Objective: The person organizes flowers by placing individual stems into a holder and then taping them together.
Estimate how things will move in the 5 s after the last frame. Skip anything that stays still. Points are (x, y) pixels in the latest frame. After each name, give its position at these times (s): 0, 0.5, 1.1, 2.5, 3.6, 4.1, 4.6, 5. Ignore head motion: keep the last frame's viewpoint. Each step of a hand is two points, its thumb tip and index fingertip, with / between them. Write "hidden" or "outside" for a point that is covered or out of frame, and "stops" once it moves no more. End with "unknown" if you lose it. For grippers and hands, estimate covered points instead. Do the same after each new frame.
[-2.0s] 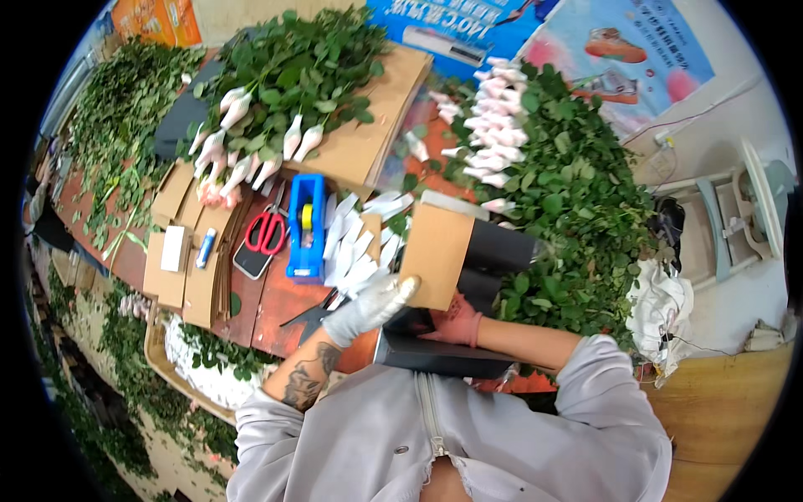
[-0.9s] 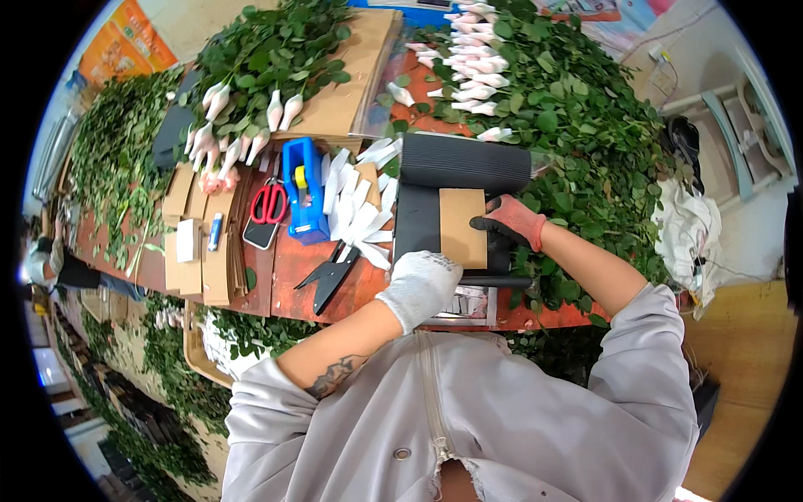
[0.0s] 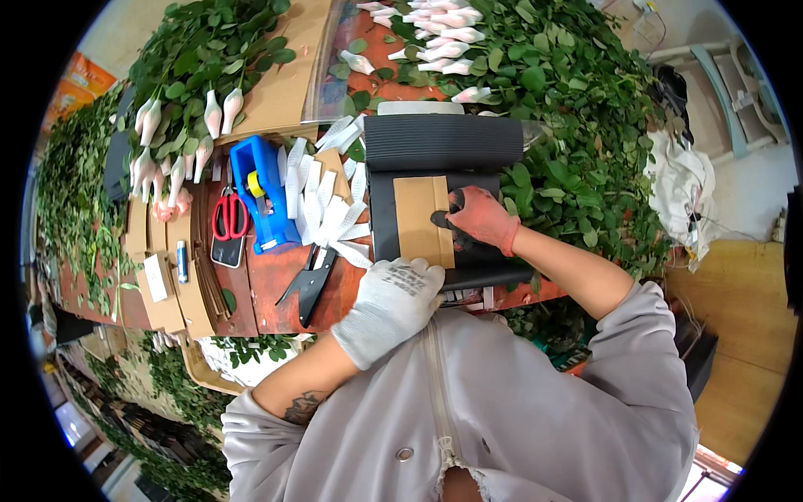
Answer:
bunch of pink roses: hidden hidden hidden (506, 30) (567, 42) (579, 107) (702, 132) (756, 147)
left hand: (438, 297)/(432, 279) (370, 206)/(363, 211) (375, 195)/(365, 214) (400, 262)/(414, 247) (578, 18)/(572, 8) (525, 26)/outside outside (465, 19)/(479, 9)
right hand: (437, 221)/(450, 218) (435, 223)/(449, 219) (436, 222)/(446, 224) (498, 33)/(496, 11) (591, 46)/(608, 9) (606, 87)/(613, 67) (733, 153)/(733, 140) unknown

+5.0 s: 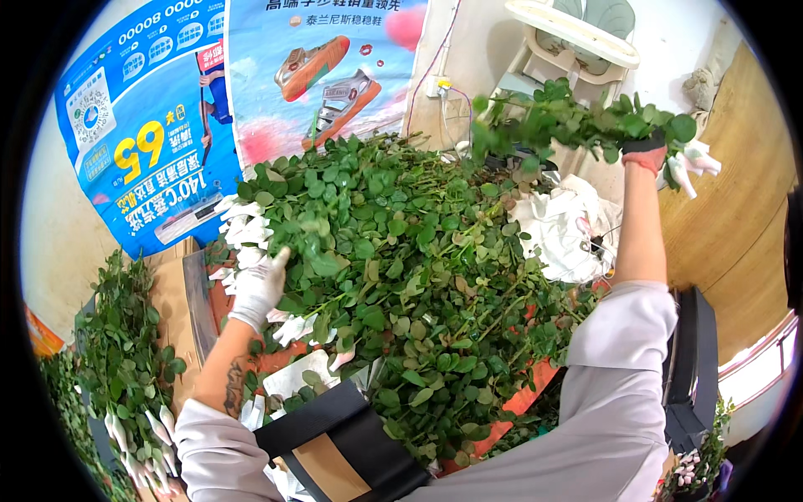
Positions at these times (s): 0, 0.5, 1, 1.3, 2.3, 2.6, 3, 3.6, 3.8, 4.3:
bunch of pink roses: (600, 128) (609, 78) (341, 308) (400, 305) (409, 289) (272, 319) (255, 319) (555, 46) (546, 112) (395, 407)
left hand: (277, 271)/(284, 249) (277, 299)/(273, 261) (363, 452)/(270, 376) (426, 454)/(351, 398) (408, 426)/(337, 376) (301, 438)/(244, 395) (280, 432)/(227, 398) (301, 501)/(315, 488) outside/(326, 488) outside/(338, 483)
right hand: (628, 116)/(642, 107) (645, 85)/(621, 52) unknown

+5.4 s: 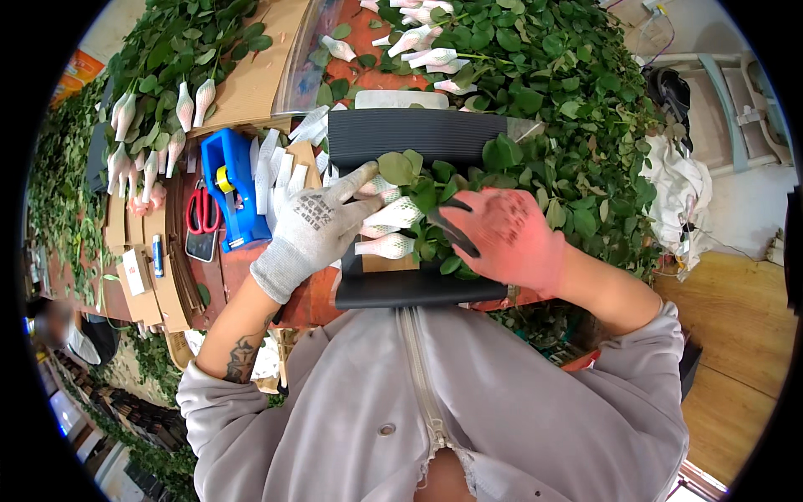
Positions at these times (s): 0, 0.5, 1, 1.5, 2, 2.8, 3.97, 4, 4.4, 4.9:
bunch of pink roses: (458, 216) (459, 217) (457, 227) (456, 228) (458, 224) (464, 223) (483, 220) (481, 219) (463, 226) (466, 215)
single pink rose in net sleeve: hidden hidden hidden hidden (432, 192) (433, 175) (672, 37) outside (392, 103) (392, 103)
white foam net sleeve: hidden (394, 213) (392, 232) (383, 229) (383, 229) hidden hidden hidden (397, 223) (400, 214)
left hand: (354, 221)/(378, 202) (359, 219)/(366, 193) (361, 262)/(365, 240) (347, 261)/(361, 232) (343, 198)/(345, 175) (405, 251)/(419, 207) (393, 253)/(412, 207) (392, 253)/(410, 206) (366, 249)/(373, 227) (379, 237)/(387, 219)
right hand: (459, 249)/(442, 210) (455, 231)/(448, 200) (449, 242)/(439, 212) (442, 249)/(423, 228) (449, 217)/(447, 177) (444, 199)/(436, 159) (662, 73)/(654, 38) (607, 46)/(589, 11) (442, 224)/(419, 199) (440, 276)/(435, 252)

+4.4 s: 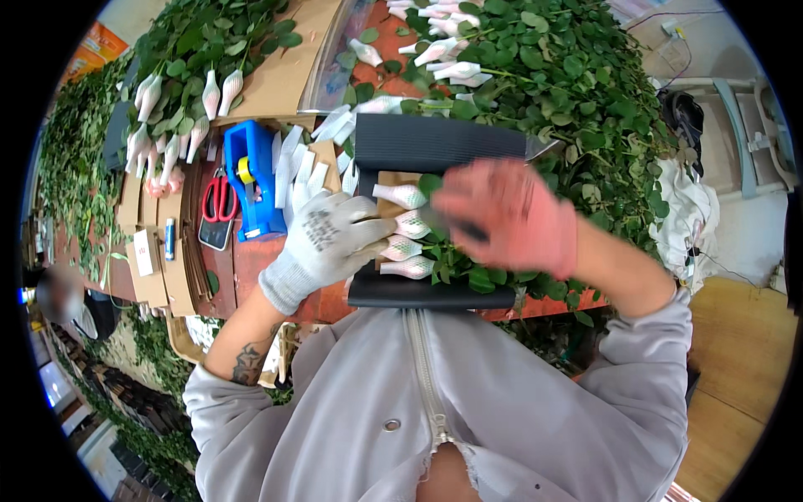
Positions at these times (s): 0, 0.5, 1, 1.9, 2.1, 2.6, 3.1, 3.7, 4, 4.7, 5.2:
white foam net sleeve: (409, 267) (409, 267) (409, 267) (393, 269) (392, 268) (392, 268) (392, 268) (392, 268) (392, 268) (392, 268) (382, 265)
white foam net sleeve: (401, 248) (401, 248) (396, 237) (385, 241) stops
left hand: (380, 247)/(389, 227) (393, 237)/(402, 220) (369, 246)/(369, 242) (386, 255)/(374, 247) (380, 255)/(368, 244) (372, 250)/(369, 241) (377, 241)/(368, 240) (360, 244)/(361, 240) (369, 255)/(365, 264) (371, 247)/(364, 234) (351, 268)/(347, 263)
right hand: (457, 229)/(437, 203) (450, 281)/(447, 256) (437, 268)/(426, 239) (428, 270)/(416, 236) (433, 277)/(423, 250) (432, 278)/(421, 247) (435, 279)/(422, 246) (425, 276)/(421, 247) (431, 271)/(420, 250) (420, 274)/(420, 255) (424, 277)/(418, 251)

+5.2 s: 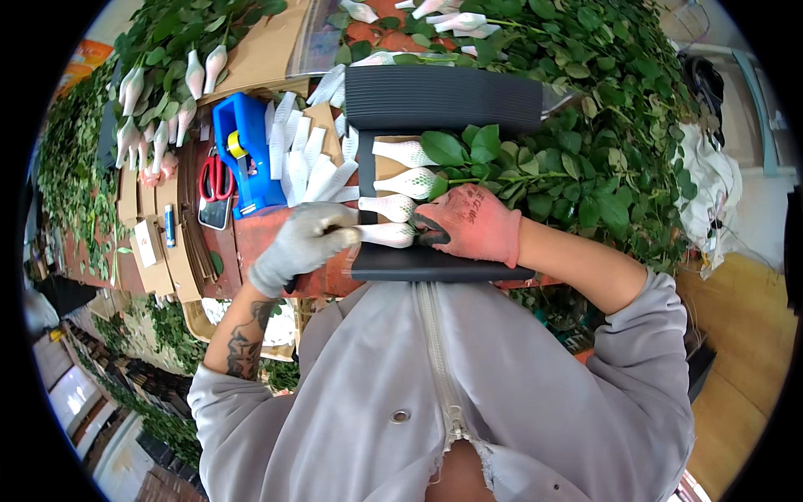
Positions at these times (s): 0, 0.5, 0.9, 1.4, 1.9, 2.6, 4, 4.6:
white foam net sleeve: (408, 183) (408, 183) (408, 183) (408, 183) (408, 183) (408, 183) (408, 183) (351, 177)
left hand: (355, 239)/(351, 233) (410, 284)/(410, 244) (412, 282)/(409, 253) (406, 282)/(405, 255) (406, 277)/(401, 255) (357, 219)/(357, 210) (406, 251)/(399, 213) (317, 182)/(318, 168)
right hand: (434, 244)/(427, 216) (450, 237)/(443, 213) (517, 269)/(498, 230) (449, 216)/(424, 192) (464, 224)/(439, 202) (441, 225)/(431, 203) (442, 204)/(433, 173) (435, 201)/(426, 178)

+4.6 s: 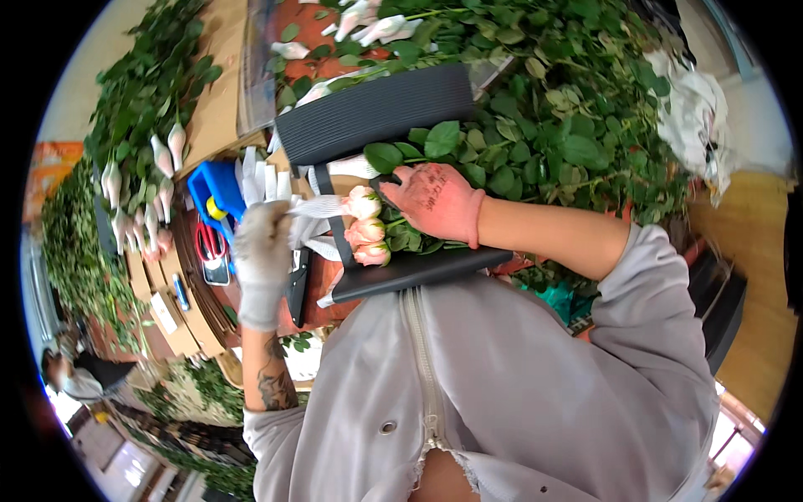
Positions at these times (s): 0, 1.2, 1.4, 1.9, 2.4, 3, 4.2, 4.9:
bunch of pink roses: (449, 188) (449, 184) (452, 184) (452, 186) (452, 190) (450, 187) (473, 183) (473, 183)
left hand: (292, 221)/(289, 207) (403, 256)/(379, 217) (403, 255)/(378, 216) (371, 229)/(369, 205) (324, 188)/(326, 186) (388, 236)/(372, 170) (387, 236)/(378, 175) (391, 236)/(383, 178)
right hand: (408, 208)/(395, 189) (408, 181)/(390, 154) (407, 184)/(386, 156) (403, 185)/(387, 159) (406, 188)/(390, 164) (411, 187)/(397, 158) (563, 219)/(556, 203) (539, 145)/(537, 128)

